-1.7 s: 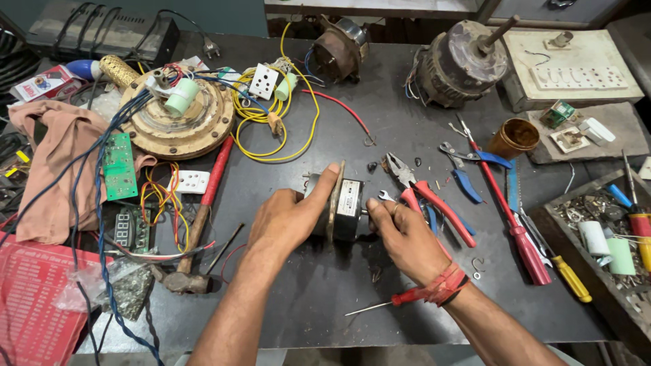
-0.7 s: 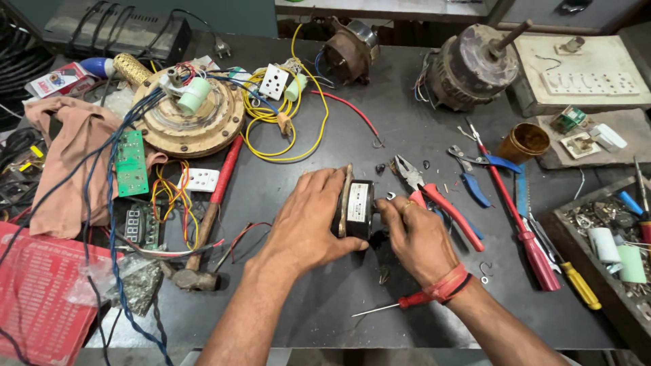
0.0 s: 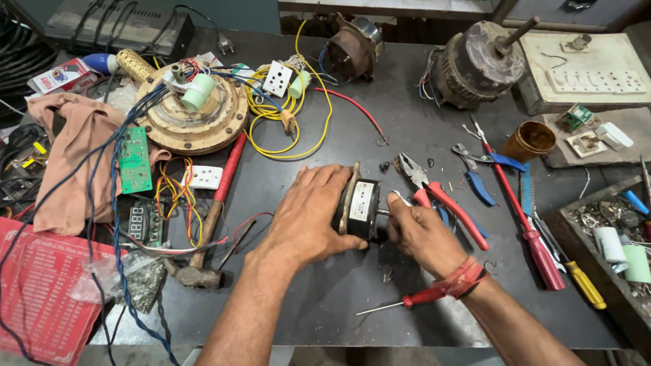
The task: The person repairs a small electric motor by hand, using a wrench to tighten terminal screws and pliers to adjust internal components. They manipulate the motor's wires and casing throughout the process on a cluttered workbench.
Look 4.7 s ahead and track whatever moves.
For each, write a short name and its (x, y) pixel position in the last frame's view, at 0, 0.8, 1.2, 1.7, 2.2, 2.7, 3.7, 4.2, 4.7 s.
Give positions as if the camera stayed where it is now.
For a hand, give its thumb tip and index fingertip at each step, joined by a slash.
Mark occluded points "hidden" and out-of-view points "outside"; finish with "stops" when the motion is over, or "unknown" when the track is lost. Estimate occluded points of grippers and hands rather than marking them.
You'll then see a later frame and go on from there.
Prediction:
left hand: (358, 249)/(347, 166) (355, 246)/(347, 165) (354, 246)/(346, 167) (355, 248)/(347, 168) (354, 245)/(346, 167) (351, 242)/(345, 166) (349, 242)/(343, 167) (347, 253)/(309, 170) (356, 244)/(319, 200)
right hand: (391, 202)/(393, 239) (389, 204)/(394, 228) (388, 203)/(394, 221) (392, 201)/(397, 231) (398, 201)/(396, 225) (392, 201)/(401, 232) (388, 208)/(394, 223) (392, 202)/(399, 234) (397, 204)/(395, 220)

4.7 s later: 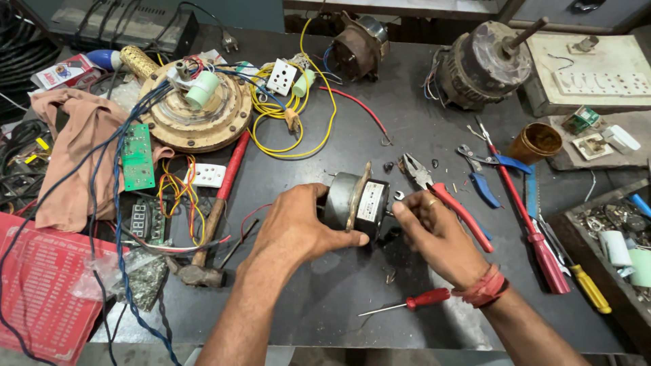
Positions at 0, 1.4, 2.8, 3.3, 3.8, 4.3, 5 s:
left hand: (360, 245)/(323, 200) (359, 238)/(322, 160) (362, 239)/(348, 158) (363, 238)/(347, 158) (363, 237)/(348, 159) (373, 238)/(356, 159) (374, 241)/(358, 163)
right hand: (402, 204)/(399, 221) (411, 208)/(404, 226) (397, 216)/(401, 206) (402, 210)/(403, 216) (408, 203)/(410, 223) (398, 207)/(394, 203) (403, 208)/(408, 218)

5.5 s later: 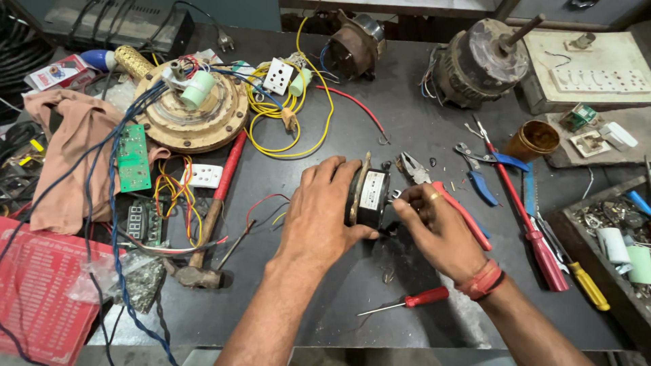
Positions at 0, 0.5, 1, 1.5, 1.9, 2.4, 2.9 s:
small black and silver electric motor with white label: (361, 195) (360, 196) (350, 189) (349, 198) (355, 201) (351, 191) (348, 208)
small silver open-ended wrench: (397, 194) (397, 194) (397, 194) (409, 203) (409, 218) (399, 233) (398, 236)
left hand: (370, 240)/(354, 162) (371, 241)/(353, 162) (379, 232)/(329, 163) (369, 213)/(305, 209) (359, 247)/(353, 157) (366, 222)/(332, 165) (364, 210)/(324, 186)
right hand: (406, 198)/(407, 212) (403, 195)/(406, 218) (420, 214)/(427, 206) (420, 221)/(419, 206) (413, 231)/(427, 213) (400, 246)/(406, 226) (412, 229)/(415, 218)

